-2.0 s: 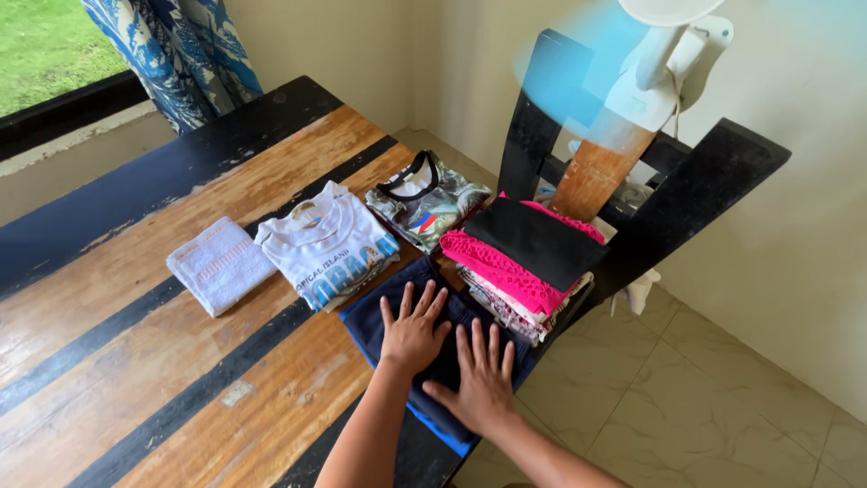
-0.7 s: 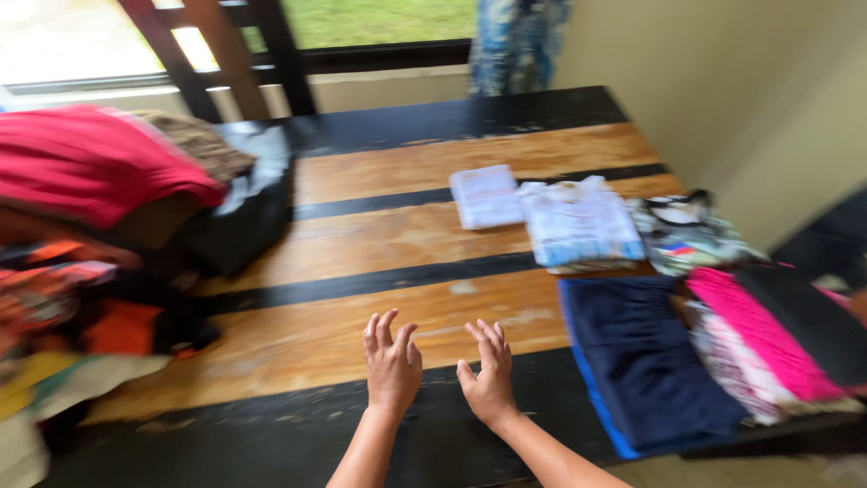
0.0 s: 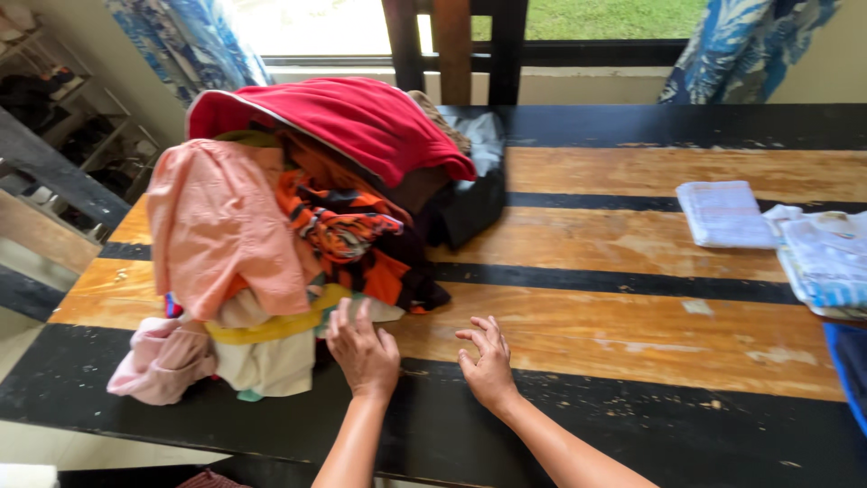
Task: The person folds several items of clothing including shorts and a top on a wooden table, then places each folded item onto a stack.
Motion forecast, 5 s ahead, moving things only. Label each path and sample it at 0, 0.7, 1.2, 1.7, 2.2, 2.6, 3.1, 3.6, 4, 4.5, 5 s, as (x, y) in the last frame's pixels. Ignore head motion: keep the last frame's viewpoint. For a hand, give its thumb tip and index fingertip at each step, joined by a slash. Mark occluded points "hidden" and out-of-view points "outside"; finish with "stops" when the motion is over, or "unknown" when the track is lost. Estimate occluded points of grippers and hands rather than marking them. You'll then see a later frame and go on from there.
peach shorts: (224, 228) (226, 249) (389, 344) (596, 369) (642, 401) (654, 416) (670, 402) (666, 395) (662, 384) (694, 229) (649, 309)
left hand: (383, 331)/(371, 300) (338, 300)/(311, 288) (454, 315)/(442, 312) (629, 380)/(633, 391) (556, 336)/(521, 318) (605, 358)/(582, 341) (571, 337)/(592, 338) (562, 321)/(572, 311) (563, 311)/(564, 290) (593, 262)/(603, 254) (580, 361)/(566, 367)
right hand: (462, 352)/(461, 336) (441, 355)/(437, 343) (493, 343)/(484, 341) (644, 335)/(633, 331) (655, 358)/(634, 339) (634, 337)/(634, 347) (679, 337)/(672, 335) (678, 347)/(688, 343) (677, 345)/(680, 340) (738, 306)/(745, 294) (682, 367)/(679, 370)

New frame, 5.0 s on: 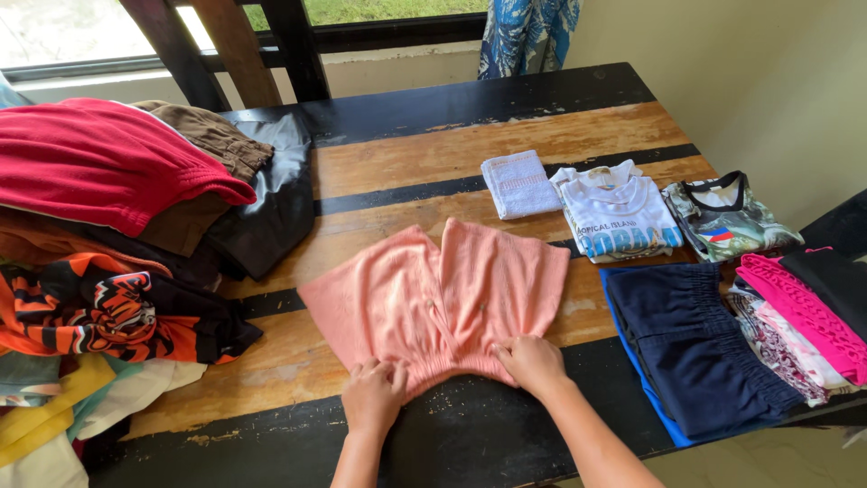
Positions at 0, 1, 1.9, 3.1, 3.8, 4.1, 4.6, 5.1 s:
peach shorts: (436, 305) (448, 306) (445, 308) (447, 292) (447, 291) (445, 292) (439, 296) (448, 306)
left hand: (401, 365)/(392, 374) (455, 382)/(427, 340) (448, 392)/(424, 344) (461, 327)/(466, 313) (456, 310)/(453, 298) (432, 289)/(429, 281) (406, 266)/(403, 267) (398, 268)/(401, 272)
right hand: (493, 342)/(496, 343) (482, 349)/(481, 342) (463, 372)/(459, 356) (475, 328)/(474, 323) (476, 319)/(472, 306) (453, 359)/(459, 343) (459, 390)/(481, 367) (523, 293)/(532, 305)

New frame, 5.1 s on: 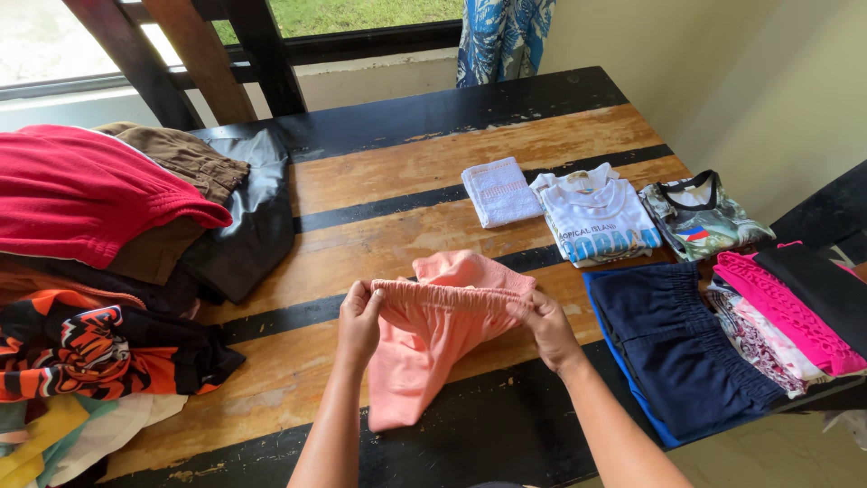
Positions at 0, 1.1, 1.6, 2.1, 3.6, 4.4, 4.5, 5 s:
peach shorts: (433, 323) (450, 382) (450, 382) (448, 229) (441, 304) (453, 340) (451, 340) (444, 341)
left hand: (381, 288)/(384, 290) (399, 306)/(396, 307) (384, 305)/(382, 301) (367, 252)/(365, 245) (438, 374)/(423, 337) (394, 321)/(381, 307) (389, 308)/(377, 298) (385, 298)/(377, 301)
right hand: (509, 306)/(517, 316) (506, 304)/(513, 302) (505, 307)/(511, 293) (528, 257)/(526, 245) (479, 360)/(473, 340) (511, 301)/(517, 280) (507, 286)/(520, 273) (465, 305)/(466, 294)

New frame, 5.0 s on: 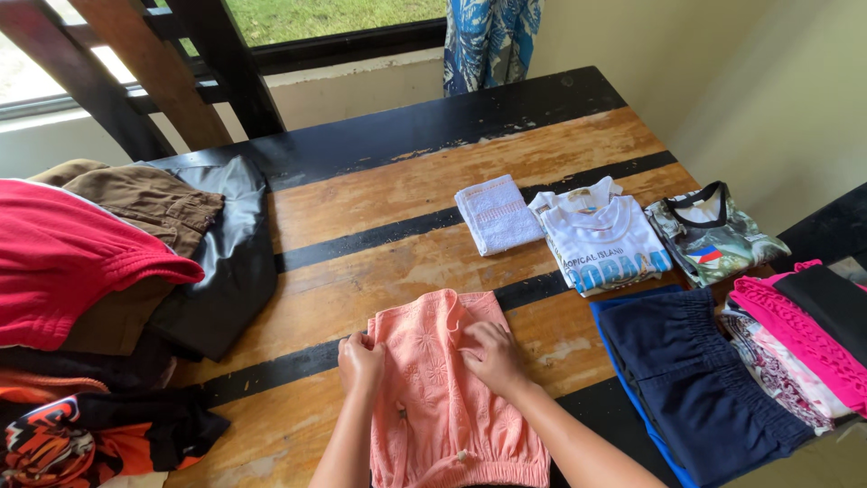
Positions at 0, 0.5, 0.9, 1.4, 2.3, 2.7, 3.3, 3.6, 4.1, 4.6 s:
peach shorts: (447, 390) (452, 387) (453, 385) (436, 348) (434, 350) (439, 353) (441, 358) (438, 356) (441, 365) (457, 436)
left hand: (380, 344)/(372, 346) (372, 333)/(366, 341) (382, 341)/(368, 338) (368, 319)/(364, 316) (413, 421)/(408, 410) (416, 449)/(418, 441) (412, 459)/(414, 436) (400, 462)/(411, 433) (393, 467)/(409, 447) outside
right hand: (468, 350)/(469, 337) (503, 297)/(501, 299) (495, 303)/(508, 287) (479, 304)/(483, 277) (466, 396)/(469, 387) (487, 430)/(490, 423) (510, 440)/(491, 420) (506, 436)/(497, 421) (518, 438)/(507, 425) (555, 485)/(542, 469)

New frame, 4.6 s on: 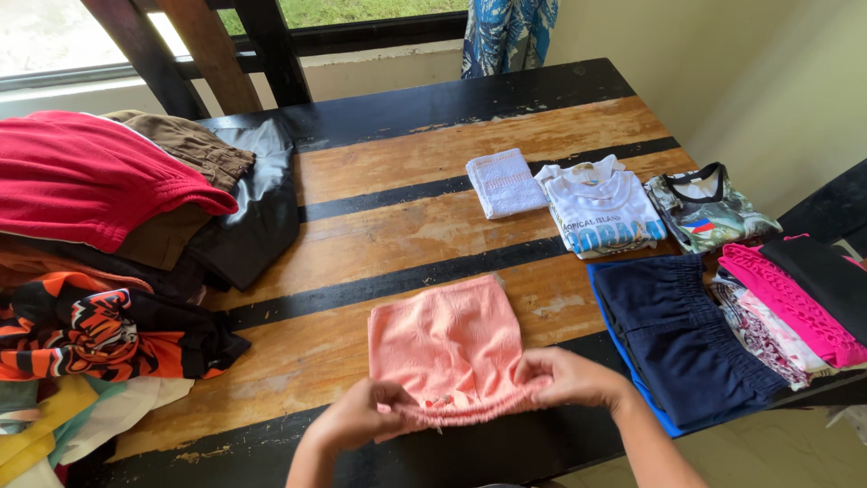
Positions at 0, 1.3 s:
peach shorts: (450, 355) (441, 326)
left hand: (407, 422)/(410, 416) (366, 326)/(347, 325)
right hand: (533, 398)/(523, 386) (510, 286)/(519, 271)

